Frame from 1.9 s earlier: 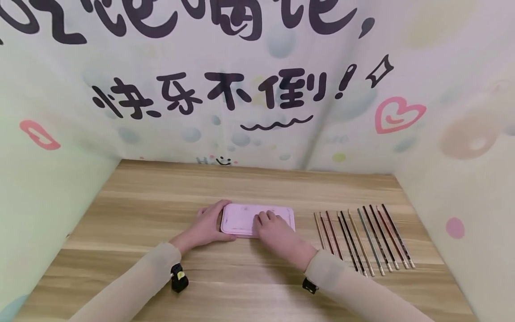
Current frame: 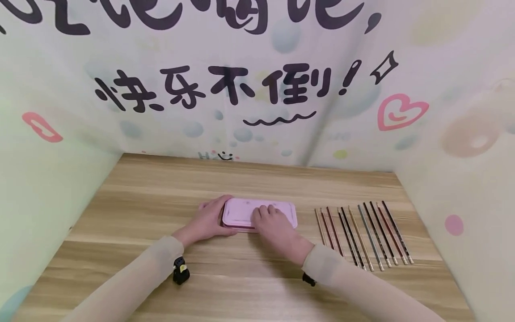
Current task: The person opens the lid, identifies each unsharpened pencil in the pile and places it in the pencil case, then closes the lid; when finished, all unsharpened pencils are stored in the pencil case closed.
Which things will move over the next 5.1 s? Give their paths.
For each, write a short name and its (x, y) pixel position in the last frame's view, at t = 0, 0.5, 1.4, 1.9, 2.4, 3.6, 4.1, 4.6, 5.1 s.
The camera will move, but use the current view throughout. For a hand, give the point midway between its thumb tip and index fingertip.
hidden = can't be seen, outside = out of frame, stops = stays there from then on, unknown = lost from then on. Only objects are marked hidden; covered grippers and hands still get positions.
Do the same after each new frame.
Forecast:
right hand: (260, 217) (270, 218) (288, 204) (290, 183) (291, 180) (290, 183) (318, 210) (321, 240) (322, 242)

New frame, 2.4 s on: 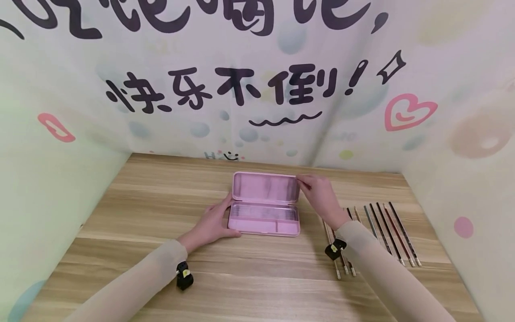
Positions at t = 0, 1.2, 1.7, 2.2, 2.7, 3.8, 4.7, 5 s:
tan wooden pencil: (329, 243) (329, 243) (329, 243) (329, 243) (329, 243) (324, 236) (316, 216) (303, 206)
right hand: (296, 180) (296, 184) (323, 210) (326, 240) (327, 242) (324, 238) (316, 216) (305, 209)

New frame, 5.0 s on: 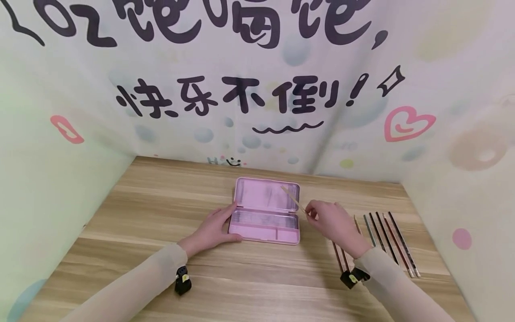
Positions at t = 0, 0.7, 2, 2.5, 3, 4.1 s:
tan wooden pencil: (304, 211) (278, 207) (264, 216) stops
right hand: (306, 215) (284, 209) (269, 218) (270, 217) (280, 216) (331, 229)

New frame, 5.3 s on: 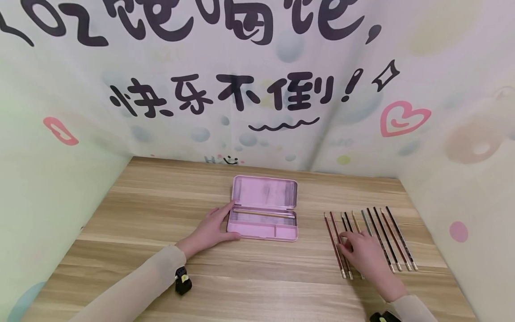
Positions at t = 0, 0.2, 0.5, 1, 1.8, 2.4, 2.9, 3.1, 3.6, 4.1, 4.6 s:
dark red pencil: (340, 243) (340, 243) (341, 243) (340, 241) (331, 221) (304, 211) (281, 206) (275, 208) (263, 212) stops
right hand: (338, 241) (337, 242) (337, 242) (338, 241) (329, 223) (304, 213) (285, 209) (278, 211) (266, 215) stops

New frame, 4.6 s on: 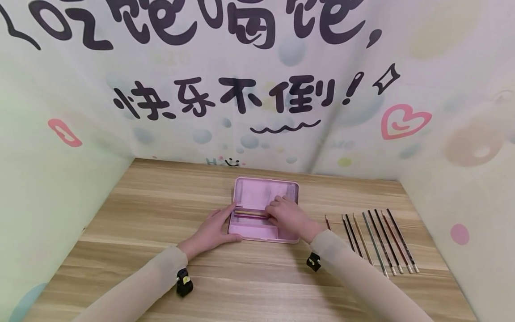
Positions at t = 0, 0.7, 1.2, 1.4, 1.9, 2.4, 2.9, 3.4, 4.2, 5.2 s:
black pencil: (355, 240) (355, 240) (355, 240) (355, 240) (355, 240) (355, 240) (355, 240) (358, 248) (357, 241) (320, 223)
right hand: (267, 218) (274, 217) (290, 216) (300, 216) (325, 225) (345, 233) (353, 239) (354, 239) (354, 236) (318, 222)

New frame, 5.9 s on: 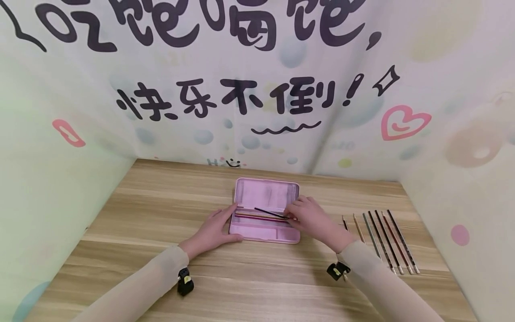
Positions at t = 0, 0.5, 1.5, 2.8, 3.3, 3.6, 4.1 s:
black pencil: (284, 217) (267, 219) (264, 221) stops
right hand: (286, 219) (271, 220) (270, 220) (334, 230) (363, 235) (368, 240) (371, 243)

